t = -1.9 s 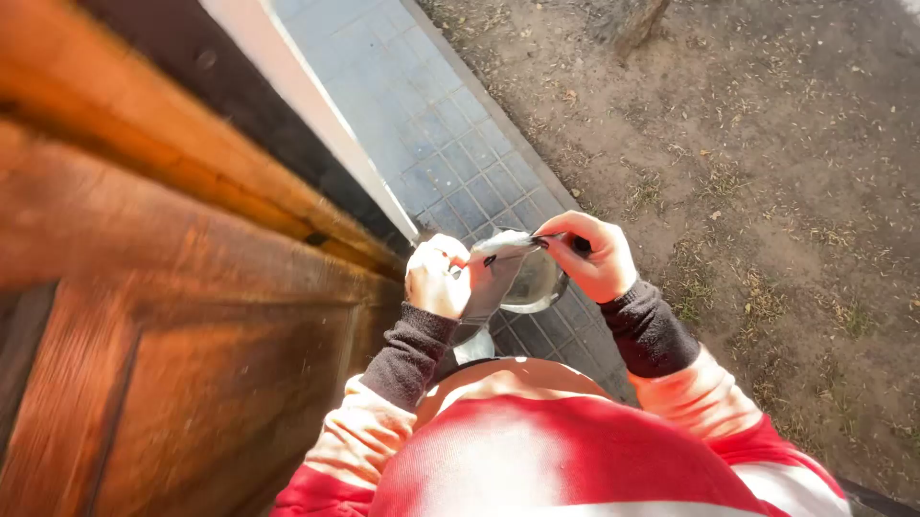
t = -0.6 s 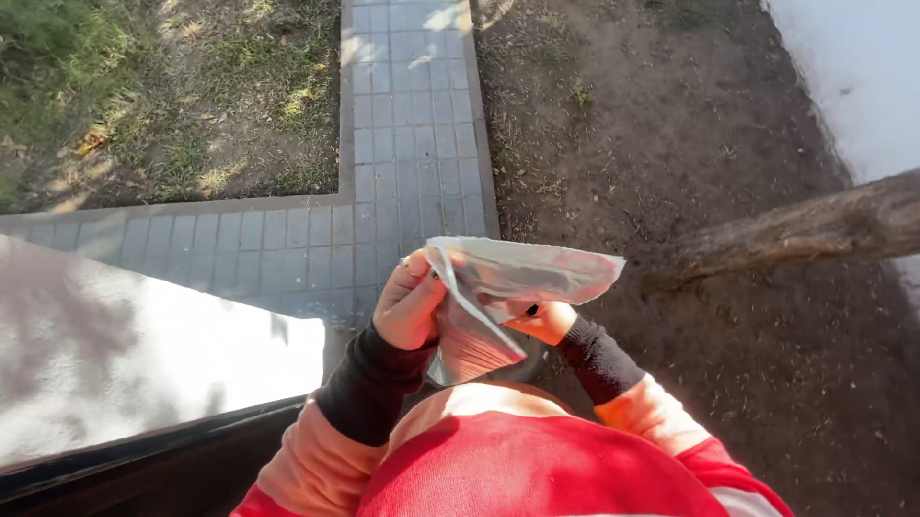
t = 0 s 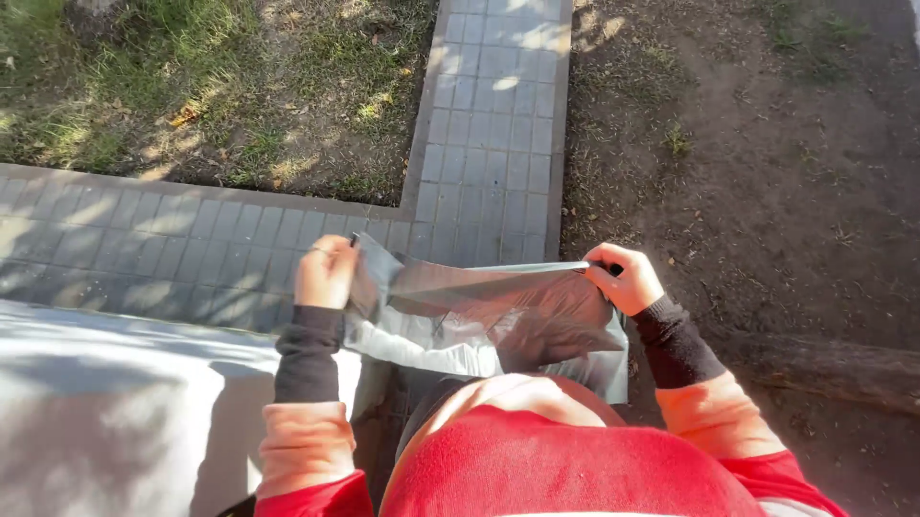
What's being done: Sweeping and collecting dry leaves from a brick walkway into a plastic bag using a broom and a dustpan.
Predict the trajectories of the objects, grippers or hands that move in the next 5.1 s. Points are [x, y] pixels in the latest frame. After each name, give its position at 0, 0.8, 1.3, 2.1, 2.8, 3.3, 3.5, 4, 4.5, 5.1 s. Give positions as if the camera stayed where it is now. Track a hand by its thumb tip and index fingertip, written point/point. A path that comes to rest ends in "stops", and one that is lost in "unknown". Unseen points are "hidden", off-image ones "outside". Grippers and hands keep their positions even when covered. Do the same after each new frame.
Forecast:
empty gray plastic bag: [482, 316] [482, 39] outside outside outside outside outside outside outside outside
black long-handled dustpan: [539, 342] [516, 71] outside outside outside outside outside outside outside outside
left hand: [349, 246]/[342, 252] [447, 12]/[451, 6] outside outside outside outside outside outside outside outside
right hand: [587, 271]/[586, 265] [517, 54]/[512, 43] outside outside outside outside outside outside outside outside

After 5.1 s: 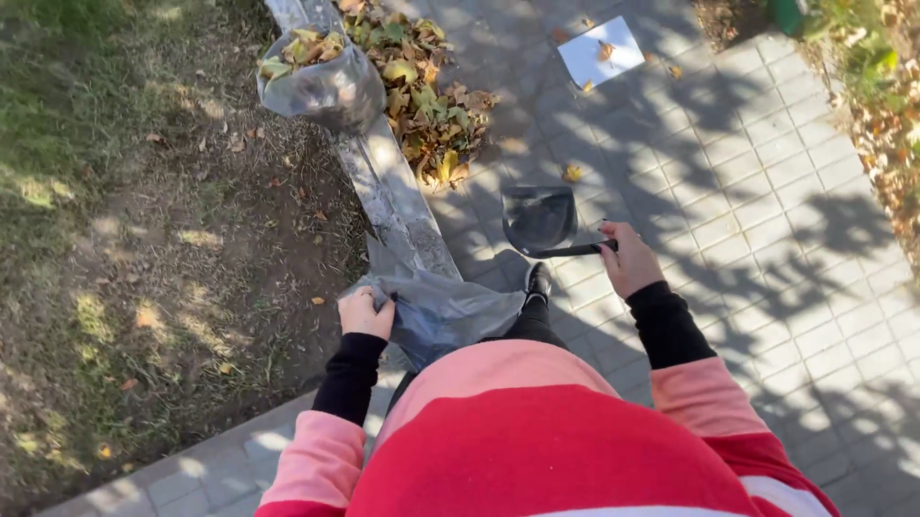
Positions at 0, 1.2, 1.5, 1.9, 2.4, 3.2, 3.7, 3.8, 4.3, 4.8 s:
empty gray plastic bag: [438, 309] [429, 160] [420, 137] [440, 101] [577, 2] outside outside outside outside outside
black long-handled dustpan: [539, 220] [525, 135] [517, 137] [517, 128] stops
left hand: [391, 301]/[383, 299] [435, 208]/[431, 185] [407, 174]/[411, 161] [412, 103]/[419, 91] outside outside outside outside outside outside
right hand: [602, 246]/[606, 228] [578, 92]/[576, 90] [556, 106]/[553, 103] [551, 86]/[569, 63] [563, 42]/[552, 3] outside outside outside outside outside

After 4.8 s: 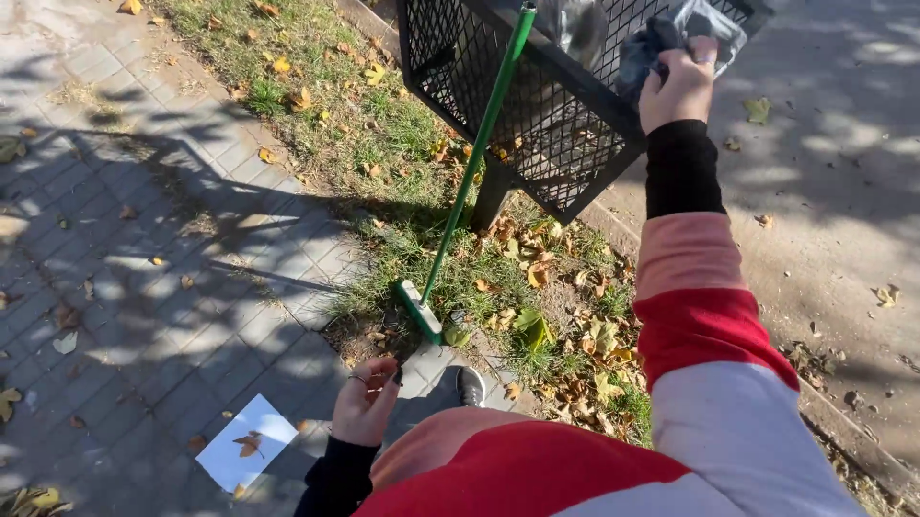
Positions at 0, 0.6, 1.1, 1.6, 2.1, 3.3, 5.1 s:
empty gray plastic bag: [654, 55] [573, 17] hidden hidden hidden hidden hidden
green broom: [474, 165] [474, 165] [471, 169] [341, 320] [187, 475] outside hidden
left hand: [391, 383]/[390, 366] [382, 369]/[380, 354] [357, 415]/[350, 402] outside outside outside outside
right hand: [656, 73]/[665, 56] [601, 44]/[611, 35] [504, 43]/[506, 27] [279, 349]/[292, 352] outside outside unknown

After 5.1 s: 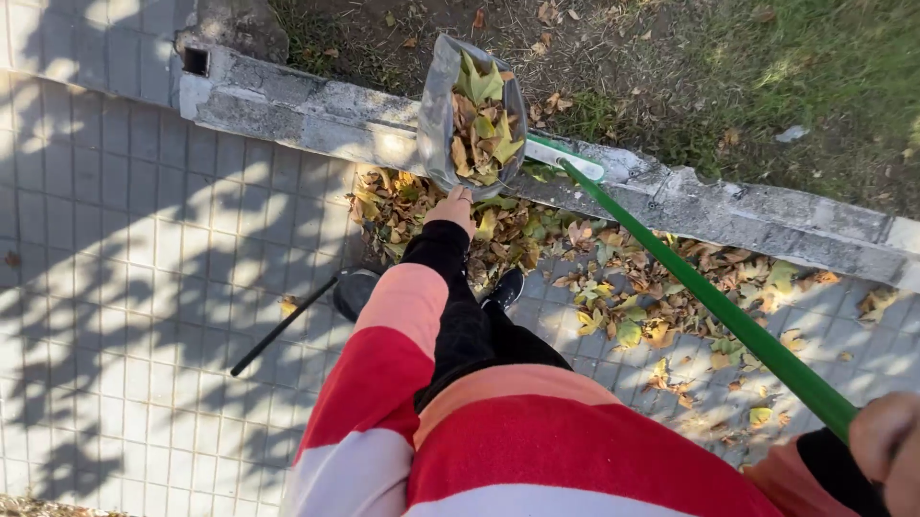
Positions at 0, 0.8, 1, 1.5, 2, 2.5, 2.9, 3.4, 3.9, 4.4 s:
green broom: hidden [597, 226] [604, 234] [579, 243] stops
plastic bag filled with leaves: [474, 118] [457, 138] [449, 136] [453, 123] [456, 126] [463, 128] [464, 129] [465, 124] [468, 133] [463, 133]
left hand: [470, 220]/[464, 192] [471, 159]/[479, 145] [464, 153]/[471, 141] [462, 156]/[470, 139] [462, 154]/[468, 144] [468, 135]/[480, 125] [427, 172]/[430, 166] [430, 162]/[423, 157] [456, 195]/[458, 192] [451, 173]/[440, 172]

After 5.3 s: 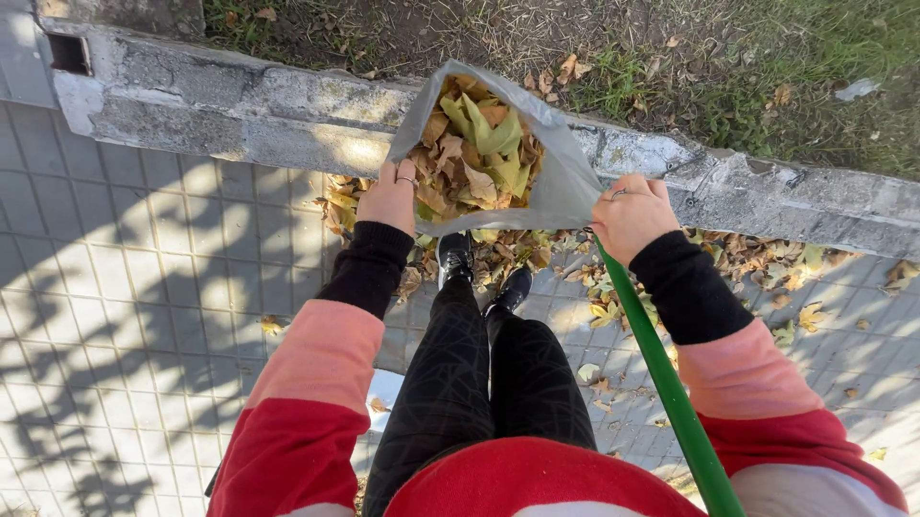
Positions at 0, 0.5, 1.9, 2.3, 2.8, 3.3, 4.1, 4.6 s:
green broom: [650, 345] [650, 345] outside outside outside outside outside outside
plastic bag filled with leaves: [482, 151] [481, 148] [454, 203] stops
pile of dry leaves: [494, 240] [494, 240] [494, 240] [494, 240] [494, 240] [414, 400] [478, 421] [544, 427]
left hand: [402, 197]/[406, 168] [435, 231]/[443, 203] outside outside outside [405, 499]/[402, 495] outside outside
right hand: [597, 228]/[603, 227] [674, 354]/[632, 328] outside outside outside outside outside outside

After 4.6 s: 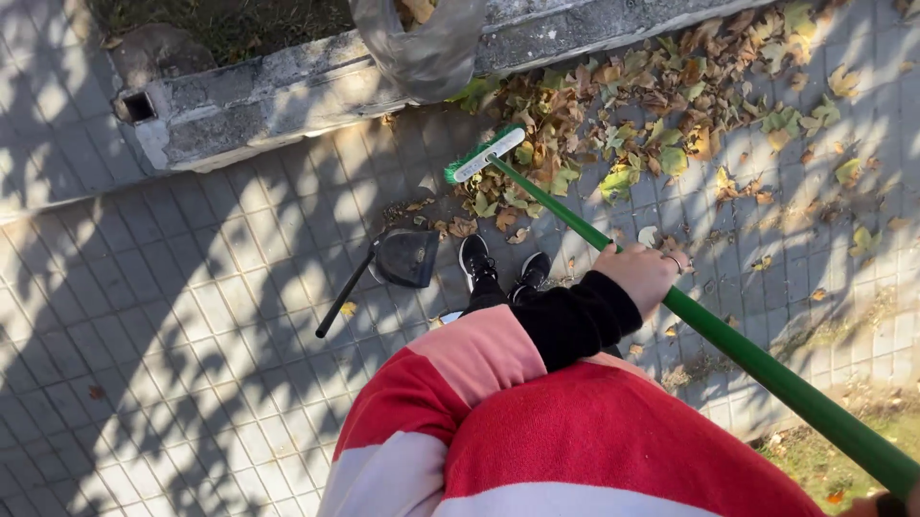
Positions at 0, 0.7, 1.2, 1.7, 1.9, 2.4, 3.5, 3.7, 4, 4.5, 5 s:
black long-handled dustpan: [405, 257] [405, 257] [409, 257] [412, 251] [414, 251] [430, 246] [456, 231] [451, 234] [448, 229] stops
green broom: [654, 284] [634, 445] [645, 425] [577, 378] [563, 374] [509, 386] [529, 334] [517, 358] [530, 379] [565, 301] [506, 357]
pile of dry leaves: [553, 132] [583, 212] [551, 236] [516, 223] [508, 221] [491, 227] [512, 198] [506, 218] [513, 230] [505, 219] [501, 228]
left hand: [662, 286]/[670, 265] [640, 438]/[644, 419] [383, 327]/[378, 311] [338, 315]/[328, 296] [339, 318]/[333, 309] [379, 306]/[371, 304] [431, 287]/[422, 284] [432, 287]/[423, 284] [421, 289]/[415, 288] [418, 301]/[410, 297] [418, 293]/[410, 290]
right hand: [847, 451]/[841, 423] outside/[659, 490] outside/[649, 495] [557, 440]/[563, 436] [542, 416]/[544, 426] [489, 465]/[500, 462] [531, 471]/[536, 465] [529, 508]/[532, 501] outside [553, 427]/[560, 422] [516, 496]/[523, 485]

